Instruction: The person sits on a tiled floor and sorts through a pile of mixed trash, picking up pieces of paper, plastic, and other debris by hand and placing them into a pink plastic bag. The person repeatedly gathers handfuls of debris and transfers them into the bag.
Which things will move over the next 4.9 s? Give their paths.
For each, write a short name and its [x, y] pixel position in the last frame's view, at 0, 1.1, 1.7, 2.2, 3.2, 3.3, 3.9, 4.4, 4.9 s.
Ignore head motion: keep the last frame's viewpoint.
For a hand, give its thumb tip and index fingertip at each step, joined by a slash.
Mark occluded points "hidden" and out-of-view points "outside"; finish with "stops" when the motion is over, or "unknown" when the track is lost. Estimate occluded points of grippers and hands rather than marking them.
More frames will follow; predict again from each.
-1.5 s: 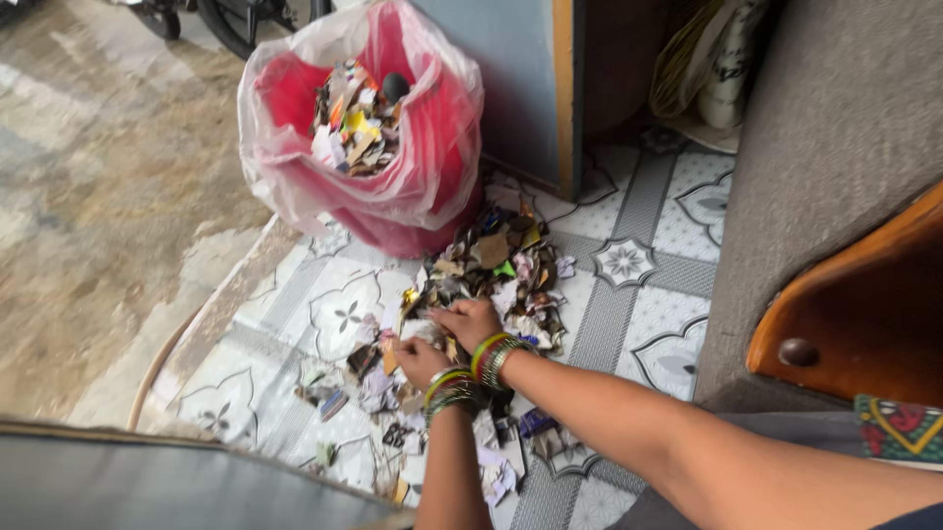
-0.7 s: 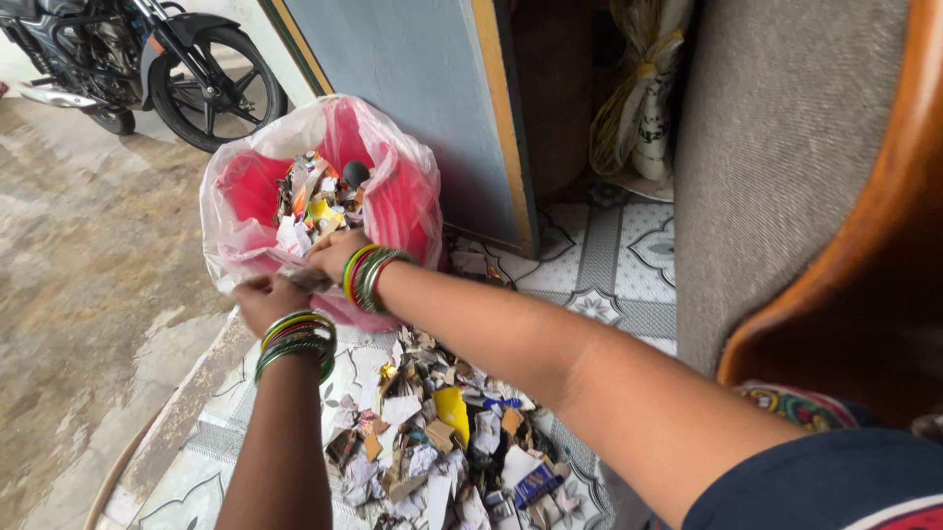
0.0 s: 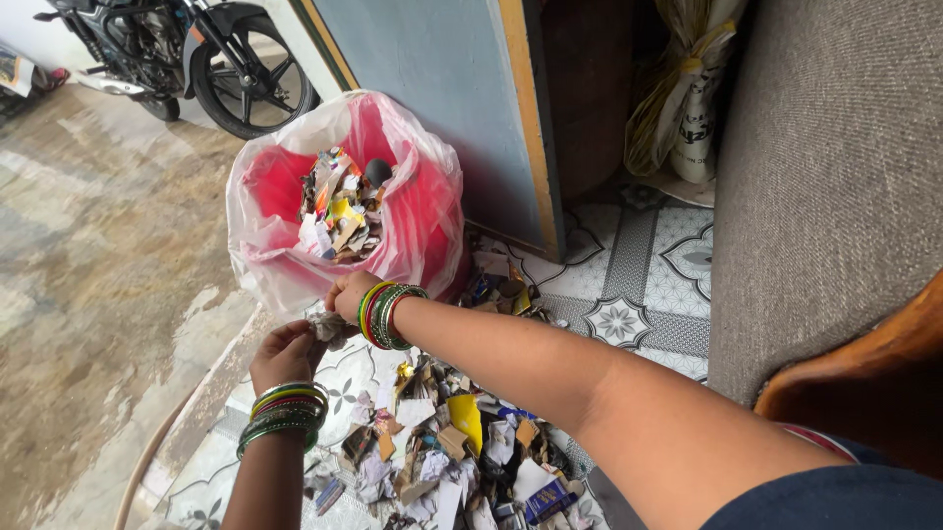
crumpled grey plastic wad: [327, 325] [332, 337] [293, 356] [290, 336] [269, 210] stops
yellow and tan card scrap: [466, 420] [466, 420] [466, 420] [466, 420] [466, 420] [466, 420] [455, 406] [450, 399] [394, 384]
left hand: [306, 332]/[304, 325] [311, 348]/[312, 338] [294, 361]/[270, 346] [279, 339]/[292, 315] [237, 331]/[287, 291] [244, 364]/[292, 320] [399, 385]/[409, 392] [446, 435]/[435, 427] [375, 414]/[359, 413]
right hand: [339, 305]/[329, 310] [338, 320]/[328, 319] [289, 323]/[292, 330] [297, 316]/[300, 308] [331, 243]/[320, 269] [331, 267]/[320, 296] [410, 423]/[413, 389] [447, 436]/[442, 428] [415, 381]/[399, 362]

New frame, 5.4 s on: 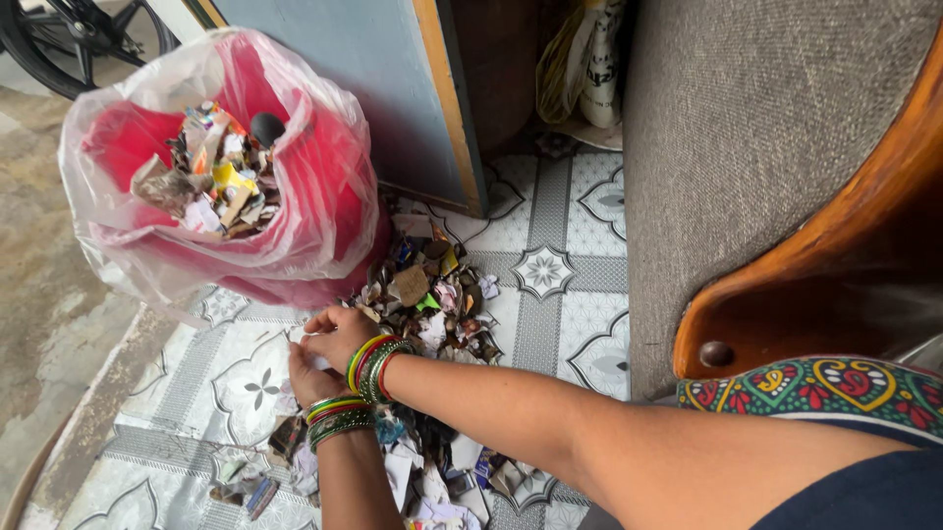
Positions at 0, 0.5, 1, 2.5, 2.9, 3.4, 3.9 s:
black plastic bag: [427, 437] [427, 437] [427, 437] [386, 376] [368, 334] [338, 337] [313, 312]
handful of white paper scraps: [317, 358] [311, 338] [184, 182] hidden hidden hidden hidden
left hand: [291, 347]/[316, 330] [289, 334]/[326, 314] [138, 166]/[186, 165] [395, 384]/[384, 385] [343, 349]/[358, 342] [299, 350]/[331, 323] [260, 342]/[301, 310]
right hand: [310, 345]/[310, 334] [312, 332]/[309, 332] [188, 156]/[191, 176] [400, 376]/[399, 367] [351, 340]/[364, 330] [320, 323]/[338, 320] [311, 297]/[319, 295]

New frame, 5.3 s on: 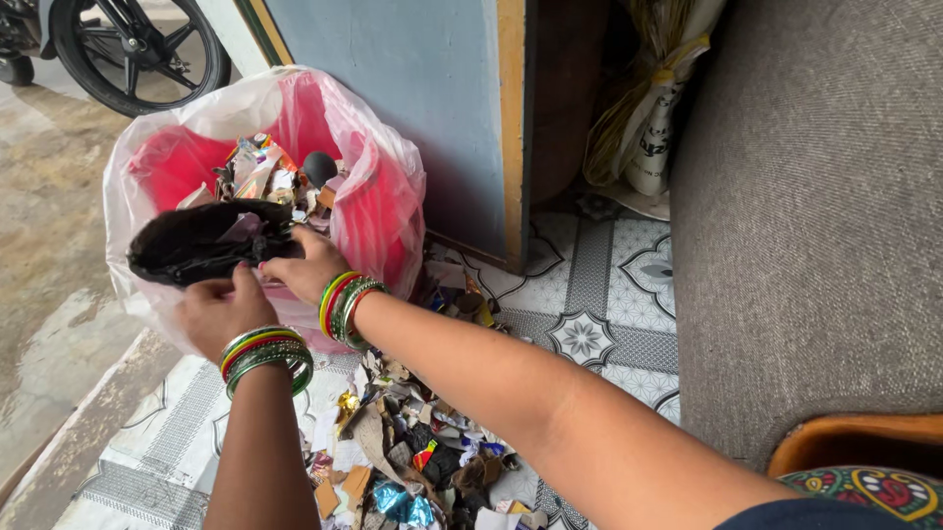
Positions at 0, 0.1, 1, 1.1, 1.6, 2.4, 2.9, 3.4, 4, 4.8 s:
black plastic bag: [211, 241] [215, 243] [301, 197] stops
dark crumpled rag: hidden hidden hidden hidden hidden [407, 354] [394, 319] [376, 325] [311, 336] [237, 309]
left hand: [243, 267]/[236, 289] [243, 269]/[224, 290] [334, 337]/[340, 365] [361, 362]/[370, 384] [383, 379]/[380, 380] [382, 361]/[388, 379] [349, 385]/[359, 379] [301, 386]/[337, 364] [229, 405]/[260, 355] [169, 324]/[211, 275]
right hand: [267, 267]/[305, 229] [268, 262]/[287, 240] [397, 329]/[401, 323] [410, 390]/[408, 364] [422, 399]/[417, 396] [406, 311]/[403, 312] [425, 275]/[420, 272] [417, 285]/[411, 281] [355, 310]/[349, 308] [243, 292]/[251, 269]

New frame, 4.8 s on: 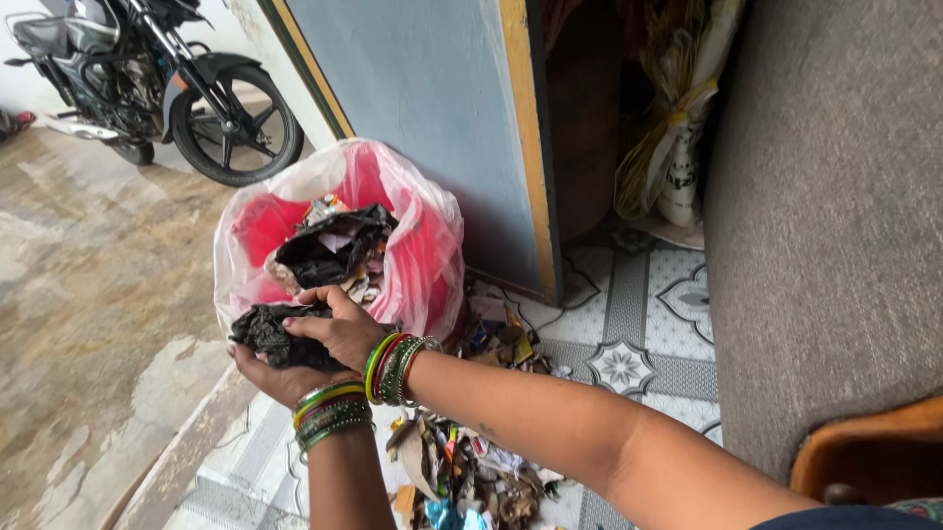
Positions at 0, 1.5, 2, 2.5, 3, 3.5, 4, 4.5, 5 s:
dark crumpled rag: [283, 336] [349, 260] stops
crumpled printed paper: hidden hidden hidden hidden hidden hidden [417, 402] [399, 391] [363, 379]
yellow and tan card scrap: [415, 459] [415, 459] [407, 438] [403, 426] [400, 419] [396, 413] hidden hidden hidden
left hand: [230, 349]/[264, 308] [337, 284]/[295, 277] [366, 357]/[322, 357] [410, 401]/[407, 407] [418, 427]/[415, 442] [415, 425]/[408, 440] [393, 403]/[399, 401] [363, 386]/[370, 376] [331, 357]/[334, 338]
right hand: [288, 321]/[296, 303] [356, 290]/[356, 232] [377, 360]/[364, 324] [413, 405]/[405, 400] [431, 433]/[426, 425] [431, 433]/[428, 423] [415, 389]/[414, 401] [396, 367]/[390, 373] [361, 331]/[342, 335]

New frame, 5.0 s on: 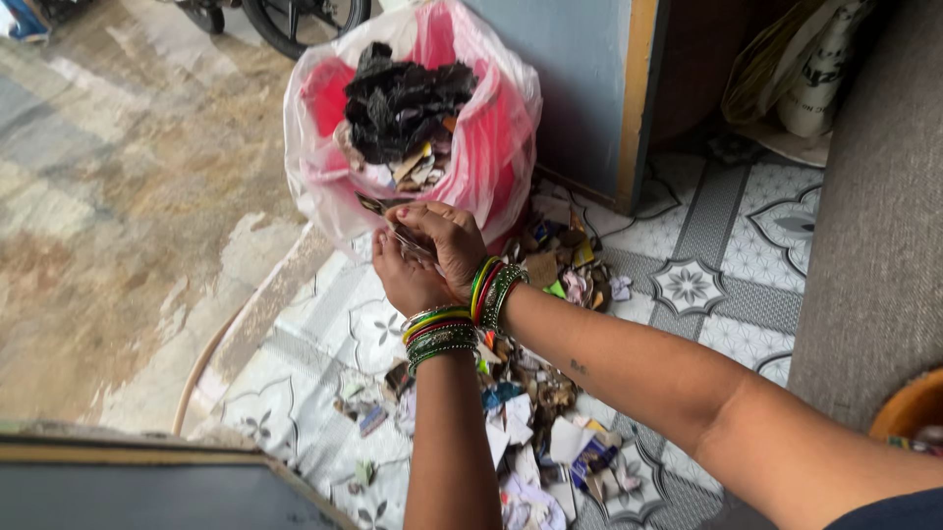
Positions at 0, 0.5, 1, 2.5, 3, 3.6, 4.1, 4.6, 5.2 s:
crumpled printed paper: [408, 236] [391, 129] hidden [377, 116] stops
yellow and tan card scrap: hidden [459, 309] [459, 309] [398, 289] [344, 196] [346, 114] hidden hidden hidden
left hand: [381, 236]/[386, 219] [339, 143]/[338, 141] [354, 237]/[359, 234] [385, 311]/[403, 304] [340, 222]/[350, 206] [383, 137]/[346, 132] [418, 232]/[401, 223] [427, 306]/[409, 311] [456, 321]/[453, 315]
right hand: [411, 209]/[392, 213] [401, 97]/[384, 93] [427, 193]/[421, 207] [400, 319]/[391, 317] [357, 227]/[345, 227] [378, 153]/[368, 152] [410, 241]/[398, 230] [437, 311]/[430, 274] [463, 320]/[452, 309]

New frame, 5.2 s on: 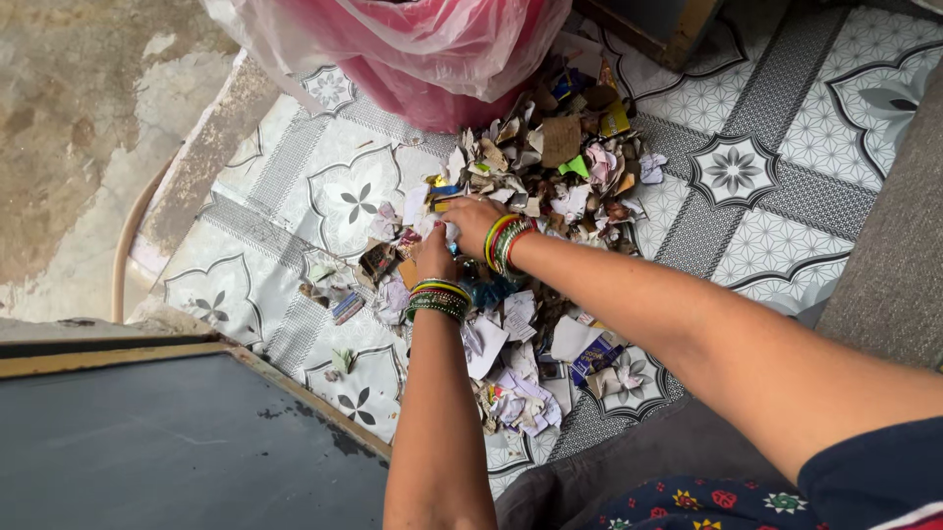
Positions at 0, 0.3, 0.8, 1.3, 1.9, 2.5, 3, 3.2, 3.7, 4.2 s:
brown cardboard piece: hidden hidden [320, 173] [285, 56] outside outside hidden hidden hidden hidden
left hand: [449, 229]/[445, 221] [410, 209]/[434, 213] [273, 251]/[308, 198] [217, 174]/[276, 100] outside [374, 178]/[379, 156] [446, 228]/[401, 206] [467, 245]/[425, 225] [463, 268]/[431, 252] [434, 274]/[398, 267]
right hand: [459, 235]/[446, 220] [435, 227]/[419, 199] [337, 202]/[327, 174] [306, 90]/[283, 79] [340, 56]/outside [382, 203]/[368, 148] [455, 237]/[445, 188] [471, 251]/[475, 198] [468, 292]/[473, 259] [447, 283]/[455, 254]

